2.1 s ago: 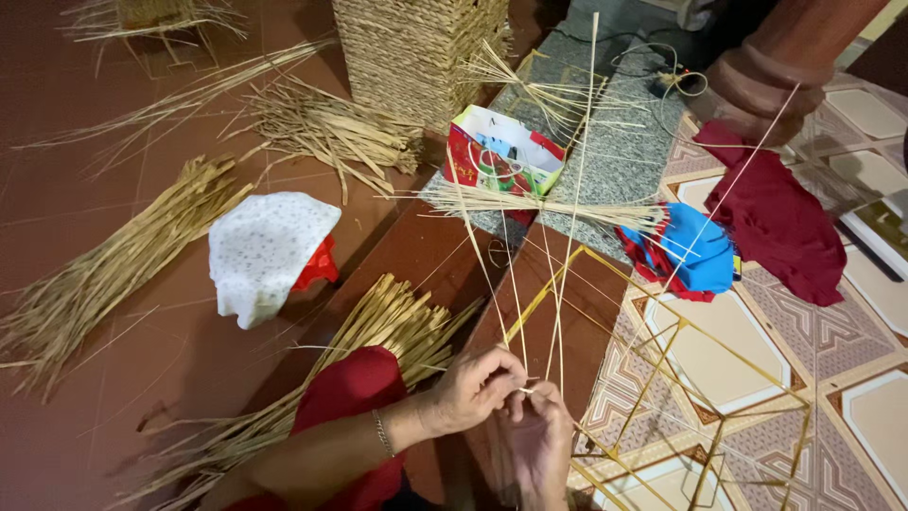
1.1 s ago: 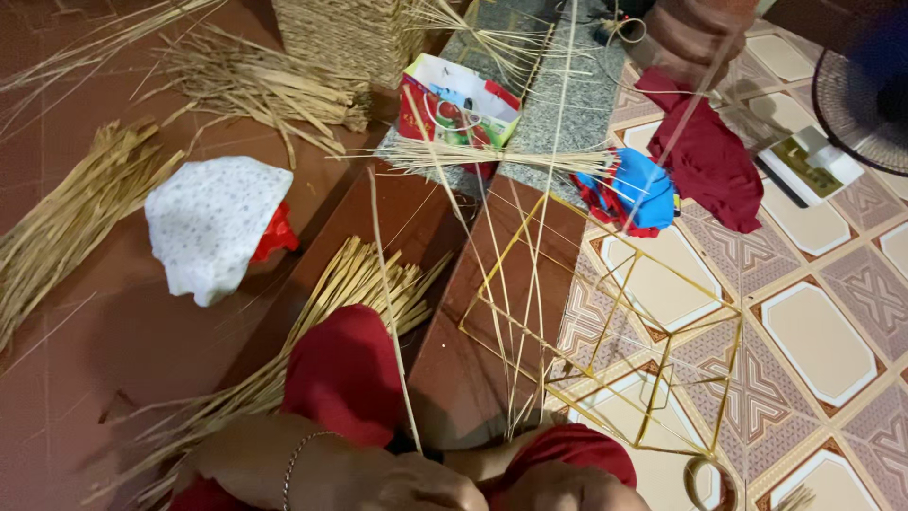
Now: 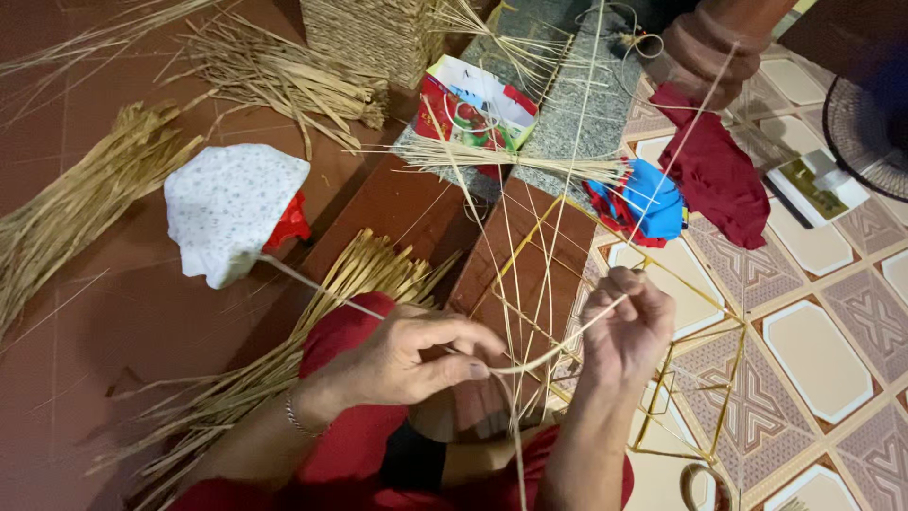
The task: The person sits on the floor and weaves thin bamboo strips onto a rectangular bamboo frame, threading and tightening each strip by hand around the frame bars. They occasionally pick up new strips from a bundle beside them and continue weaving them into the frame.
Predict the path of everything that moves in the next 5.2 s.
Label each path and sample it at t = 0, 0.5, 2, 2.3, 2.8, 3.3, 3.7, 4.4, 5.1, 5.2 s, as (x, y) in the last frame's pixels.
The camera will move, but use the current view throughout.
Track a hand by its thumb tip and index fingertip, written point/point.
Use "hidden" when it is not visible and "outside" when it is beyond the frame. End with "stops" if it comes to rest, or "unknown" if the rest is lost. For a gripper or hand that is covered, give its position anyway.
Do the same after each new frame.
thin flexible bamboo binding strip: (528, 366) (515, 354) (521, 316) (526, 324) (511, 331) (500, 346) (485, 350) (492, 360) (481, 412) (499, 406)
left hand: (483, 374)/(491, 355) (472, 331)/(472, 328) (506, 315)/(502, 316) (506, 321)/(486, 322) (491, 328)/(481, 333) (489, 347)/(463, 350) (476, 345)/(467, 352) (450, 368)/(458, 363) (431, 380)/(433, 359) (403, 327)/(407, 330)
right hand: (647, 289)/(644, 280) (694, 310)/(684, 303) (538, 332)/(539, 318) (550, 322)/(542, 318) (565, 329)/(557, 323) (516, 332)/(507, 329) (508, 331)/(505, 322) (470, 307)/(465, 308) (598, 399)/(590, 405) (662, 427)/(656, 431)

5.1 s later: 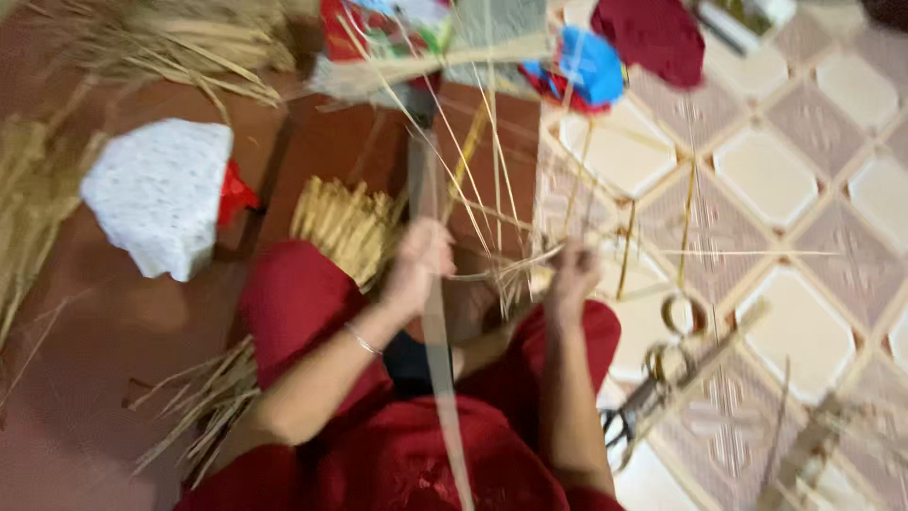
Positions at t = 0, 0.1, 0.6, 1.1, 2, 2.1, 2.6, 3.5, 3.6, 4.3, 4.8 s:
yellow rectangular frame with bamboo stakes: (567, 194) (567, 194) (567, 194) (567, 194) (567, 194) (567, 194) (567, 194) (644, 125) (641, 127) (632, 138) (620, 150)
thin flexible bamboo binding strip: (490, 271) (503, 262) (537, 239) (510, 129) (578, 77) (604, 100) (602, 91) (605, 184) (603, 188) (600, 212) (572, 225)
left hand: (442, 254)/(439, 236) (405, 220)/(409, 222) (522, 229)/(528, 219) (554, 118)/(559, 110) (614, 87)/(606, 92) (626, 96)/(616, 101) (625, 87)/(612, 98) (606, 165)/(601, 173) (604, 170)/(601, 179) (592, 197)/(598, 195) (578, 205)/(577, 206)
right hand: (581, 235)/(575, 242) (635, 238)/(631, 243) (531, 264)/(524, 257) (560, 229)/(576, 206) (578, 211)/(580, 213) (578, 210)/(581, 211) (578, 210)/(581, 209) (619, 185)/(623, 186) (618, 186)/(621, 189) (618, 212)/(617, 212) (570, 232)/(574, 233)

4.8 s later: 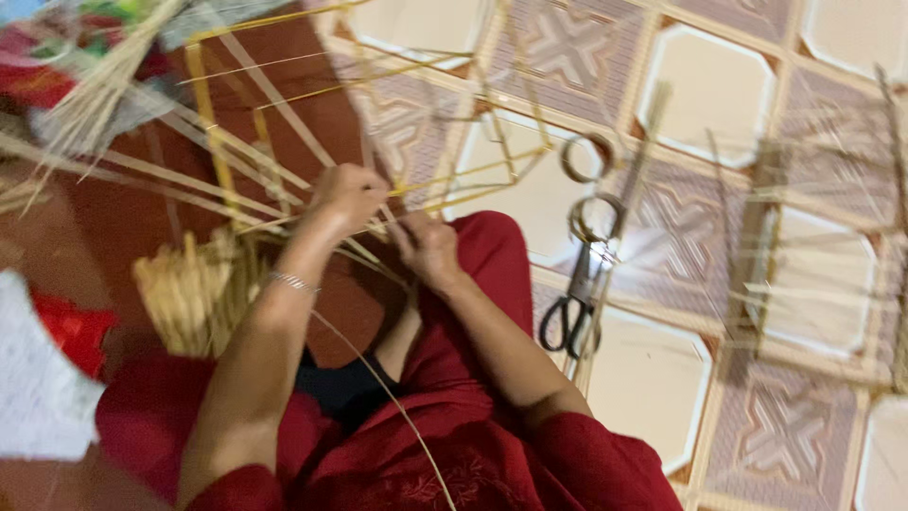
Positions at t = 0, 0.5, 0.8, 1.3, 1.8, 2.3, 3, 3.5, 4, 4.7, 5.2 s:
yellow rectangular frame with bamboo stakes: (372, 111) (370, 112) (370, 115) (369, 122) (386, 107) (382, 103) (368, 98) (373, 105) (375, 110) (357, 136) (372, 139)
thin flexible bamboo binding strip: (390, 216) (394, 212) (395, 210) (389, 217) (393, 208) (385, 208) (357, 198) (365, 209) (368, 207) (375, 225) (371, 220)
black-handled scissors: (576, 295) (576, 295) (576, 295) (576, 295) (576, 295) (576, 295) (576, 295) (576, 295) (576, 295) (576, 295) (568, 318)
left hand: (381, 192)/(382, 190) (389, 205)/(389, 198) (392, 202)/(390, 199) (396, 201)/(392, 184) (395, 198)/(391, 170) (364, 199)/(378, 187) (363, 213)/(366, 177) (364, 208)/(368, 183) (367, 210)/(360, 198) (358, 225)/(357, 227) (371, 209)/(365, 216)
right hand: (392, 226)/(398, 223) (390, 228)/(394, 209) (392, 224)/(393, 213) (394, 220)/(392, 213) (400, 211)/(398, 217) (389, 211)/(391, 201) (359, 204)/(362, 199) (356, 206)/(358, 204) (374, 198)/(378, 190) (404, 235)/(405, 228) (560, 336)/(577, 335)

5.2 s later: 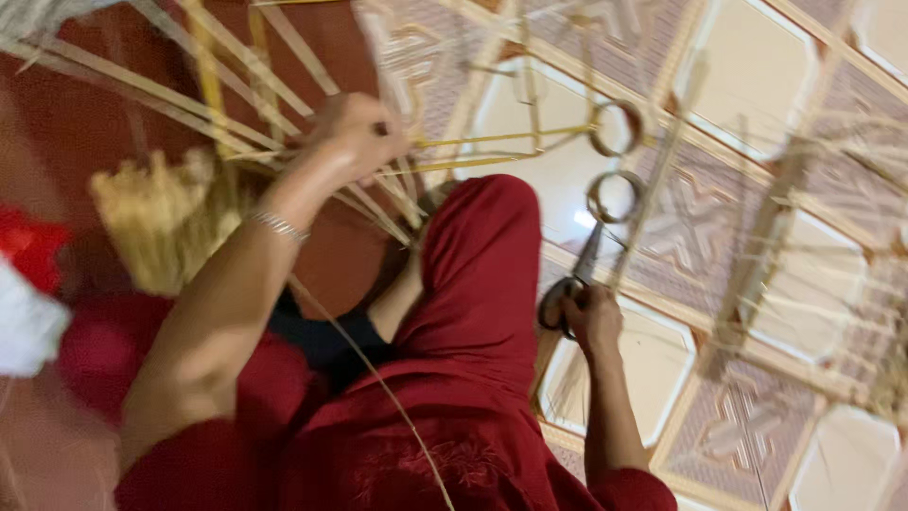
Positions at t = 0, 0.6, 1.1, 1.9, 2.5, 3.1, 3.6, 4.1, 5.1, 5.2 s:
yellow rectangular frame with bamboo stakes: (404, 60) (380, 21) (376, 23) (379, 22) (377, 19) (374, 21) (371, 29) (375, 39) (381, 33) (380, 30)
thin flexible bamboo binding strip: (404, 153) (396, 136) (387, 144) (385, 145) (382, 143) (379, 146) (374, 155) (378, 164) (385, 176) (384, 188)
black-handled scissors: (576, 281) (593, 278) (473, 273) (430, 239) (425, 238) (405, 238) (424, 269) (568, 266) (543, 281) (543, 281)
left hand: (406, 141)/(397, 147) (378, 122)/(375, 108) (380, 131)/(365, 117) (382, 129)/(367, 114) (384, 131)/(366, 104) (383, 135)/(369, 112) (374, 136)/(363, 129) (369, 134)/(368, 130) (385, 142)/(379, 137) (386, 138)/(382, 132)
right hand: (567, 297)/(583, 298) (587, 287)/(582, 281) (463, 319)/(474, 256) (417, 282)/(431, 218) (418, 280)/(428, 221) (386, 262)/(399, 208) (422, 294)/(429, 252) (549, 297)/(577, 274) (367, 215)/(373, 208) (386, 211)/(386, 214)

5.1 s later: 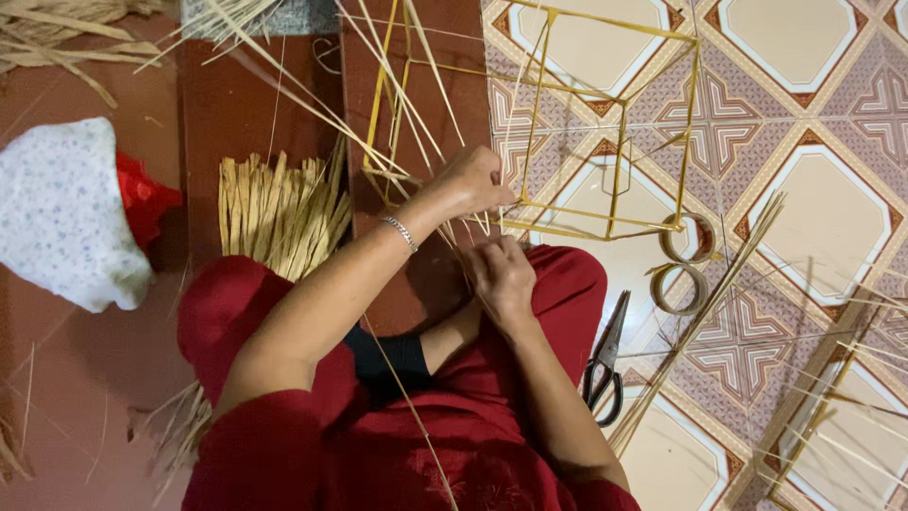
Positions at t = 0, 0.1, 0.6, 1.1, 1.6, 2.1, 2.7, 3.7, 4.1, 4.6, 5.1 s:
thin flexible bamboo binding strip: (497, 224) (495, 234) (495, 232) (495, 231) (513, 249) (511, 221) (512, 216) (536, 199) (526, 188) (544, 205) (531, 218)
left hand: (507, 197)/(501, 192) (510, 194)/(506, 188) (513, 199)/(503, 196) (510, 198)/(503, 194) (512, 195)/(504, 188) (512, 199)/(508, 191) (516, 195)/(516, 187) (510, 203)/(518, 203) (527, 201)/(522, 184) (517, 205)/(517, 210) (523, 205)/(525, 197)
right hand: (474, 253)/(480, 248) (493, 254)/(490, 256) (475, 261)/(479, 243) (481, 256)/(489, 254) (514, 247)/(513, 254) (514, 219)/(515, 221) (514, 227)/(515, 221) (558, 169)/(559, 168) (531, 164)/(544, 149) (562, 179)/(565, 179) (533, 227)/(530, 228)

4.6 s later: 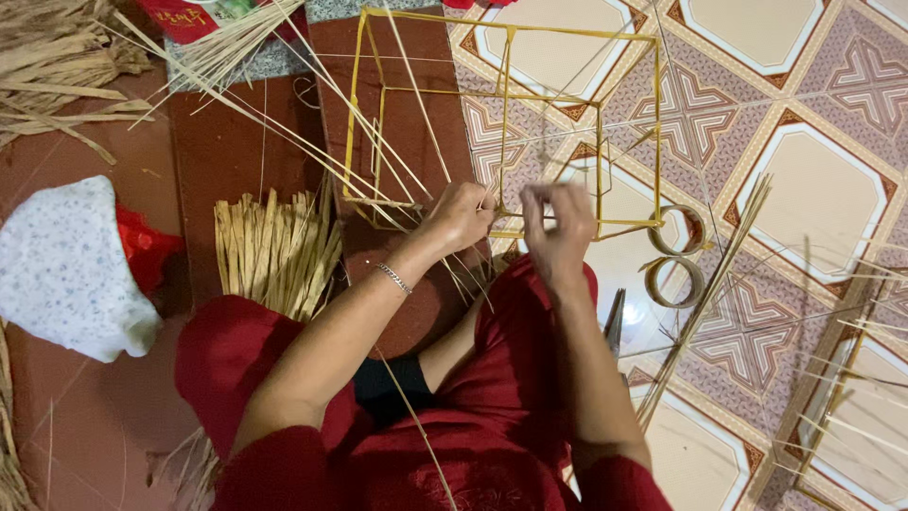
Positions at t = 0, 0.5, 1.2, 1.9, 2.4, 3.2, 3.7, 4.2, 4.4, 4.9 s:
thin flexible bamboo binding strip: (514, 214) (504, 228) (494, 247) (497, 241) (503, 245) (522, 140) (499, 236) (516, 219) (510, 217) (510, 228)
left hand: (490, 216)/(491, 221) (494, 216)/(496, 208) (489, 216)/(493, 213) (482, 217)/(486, 207) (486, 216)/(487, 216) (473, 222)/(487, 215) (497, 220)/(492, 198) (490, 216)/(495, 208) (491, 226)/(511, 212) (493, 231)/(508, 220)
right hand: (524, 188)/(527, 188) (506, 237)/(504, 238) (496, 260)/(503, 265) (504, 257)/(504, 243) (509, 257)/(509, 250) (507, 172)/(520, 140) (497, 244)/(505, 242) (530, 198)/(543, 205) (524, 197)/(543, 193) (502, 248)/(517, 230)

